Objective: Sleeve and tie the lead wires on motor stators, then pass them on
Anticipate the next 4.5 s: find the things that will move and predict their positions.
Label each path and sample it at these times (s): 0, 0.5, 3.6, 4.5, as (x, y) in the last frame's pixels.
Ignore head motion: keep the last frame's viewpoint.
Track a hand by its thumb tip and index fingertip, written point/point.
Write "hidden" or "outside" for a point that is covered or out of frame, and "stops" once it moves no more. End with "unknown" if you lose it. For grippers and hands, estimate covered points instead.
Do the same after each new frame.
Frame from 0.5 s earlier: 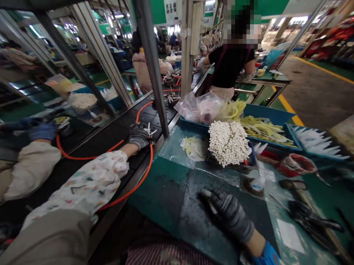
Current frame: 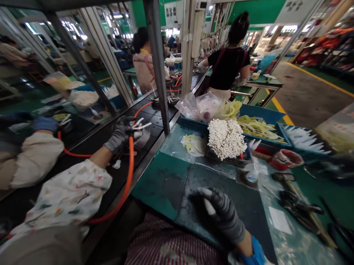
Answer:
motor stator with orange cable: hidden (183, 178) (190, 193) (199, 190)
right hand: (206, 199)/(198, 192) (167, 229)/(149, 234) (201, 207)/(197, 200) (210, 234)/(207, 214)

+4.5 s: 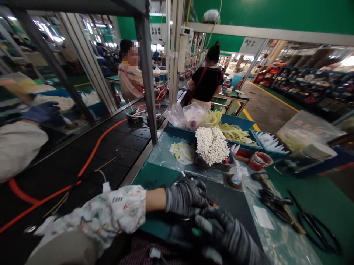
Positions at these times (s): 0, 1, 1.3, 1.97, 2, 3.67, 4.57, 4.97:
motor stator with orange cable: (192, 200) (200, 194) (201, 193) (194, 191) (194, 191) (194, 191) (187, 192) (186, 193)
green curved circuit board: (198, 230) (223, 206) (223, 204) (220, 194) (220, 195) (205, 201) (199, 200) (185, 195)
curved insulation paper piece: hidden hidden hidden hidden hidden (179, 150) (187, 211) (177, 202)
left hand: (204, 214)/(205, 210) (204, 208)/(201, 198) (202, 202)/(203, 198) (185, 220)/(193, 221) (183, 213)/(191, 217) (174, 151)/(175, 145) (180, 216)/(191, 210) (171, 219)/(184, 220)
right hand: (207, 247)/(202, 225) (211, 208)/(215, 207) (211, 205)/(215, 206) (221, 196)/(214, 193) (222, 196)/(214, 193) (202, 208)/(202, 205) (198, 207)/(198, 207) (182, 201)/(180, 195)

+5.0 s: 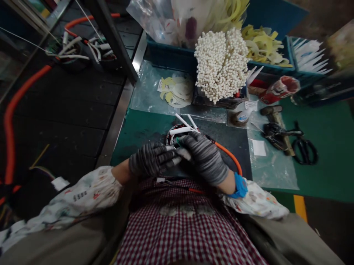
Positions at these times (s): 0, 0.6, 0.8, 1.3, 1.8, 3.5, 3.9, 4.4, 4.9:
motor stator with orange cable: (180, 141) (185, 142) (189, 148) (197, 151) (193, 151) (199, 148) (200, 144) (192, 137) (191, 138)
green curved circuit board: (180, 141) hidden hidden hidden hidden hidden hidden (189, 151) (185, 147)
left hand: (168, 161)/(181, 161) (181, 147)/(188, 124) (179, 164)/(188, 133) (188, 164)/(193, 138) (187, 166)/(198, 142) (194, 160)/(206, 140) (197, 159)/(206, 139) (190, 147)/(185, 119) (185, 159)/(192, 151)
right hand: (177, 147)/(175, 142) (174, 153)/(172, 146) (178, 165)/(170, 160) (196, 162)/(192, 154) (194, 164)/(200, 143) (203, 158)/(217, 133) (200, 158)/(215, 131) unknown

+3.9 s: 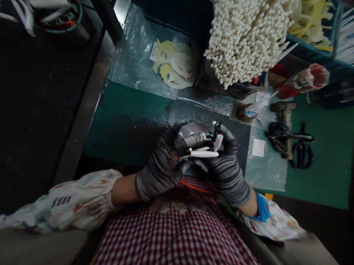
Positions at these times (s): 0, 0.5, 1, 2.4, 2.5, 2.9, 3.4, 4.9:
motor stator with orange cable: (197, 143) (184, 131) (182, 129) stops
green curved circuit board: hidden (182, 146) (177, 139) (185, 139) (186, 139) hidden hidden (181, 139)
thin white tie string: hidden hidden hidden (197, 157) (194, 150) (183, 129) (190, 146) hidden
left hand: (190, 156)/(206, 136) (184, 141)/(182, 105) (175, 153)/(186, 145) (181, 143)/(181, 141) (181, 144)/(181, 141) (184, 145)/(186, 141) (185, 147)/(187, 139) (173, 140)/(180, 141)

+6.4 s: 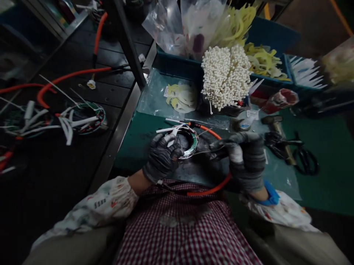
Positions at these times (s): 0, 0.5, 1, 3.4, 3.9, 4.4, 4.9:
motor stator with orange cable: (183, 141) (184, 141) (182, 142) (181, 141) (186, 153) (189, 152) (205, 144)
green curved circuit board: (191, 146) (192, 146) hidden (187, 149) (192, 151) (198, 152) (205, 154)
small glue bottle: (246, 124) (246, 124) (246, 124) (195, 165) (196, 175) (204, 172) (220, 161)
thin white tie string: (201, 134) (203, 133) (203, 132) (202, 140) (208, 176) (210, 165) hidden
thin white tie string: (201, 152) (195, 167) (181, 140) (179, 163) (191, 190) (195, 186) (208, 177)
left hand: (179, 151)/(179, 152) (183, 156)/(180, 153) (183, 157)/(181, 154) (175, 135)/(176, 124) (178, 168)/(177, 143) (190, 159)/(184, 138) (219, 140)/(209, 133)
right hand: (229, 143)/(230, 145) (216, 182)/(204, 182) (182, 148)/(180, 145) (196, 171)/(195, 161) (190, 176)/(186, 167) (199, 171)/(193, 167) (214, 161)/(211, 153)

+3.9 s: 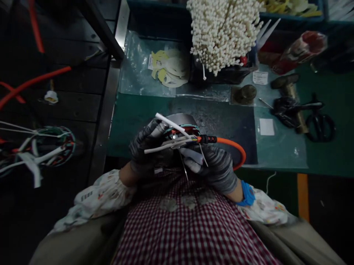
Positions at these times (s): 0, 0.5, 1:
motor stator with orange cable: (178, 134) (182, 132) (199, 121)
green curved circuit board: (187, 131) (193, 131) (200, 133)
small glue bottle: (192, 155) (201, 152) (222, 137)
thin white tie string: (203, 156) (206, 143) hidden
thin white tie string: (185, 172) (190, 167) (204, 157)
left hand: (169, 151)/(167, 124) (182, 140)/(175, 117) (214, 113)/(204, 108)
right hand: (186, 157)/(181, 149) (194, 152)/(188, 148) (210, 138)/(207, 130)

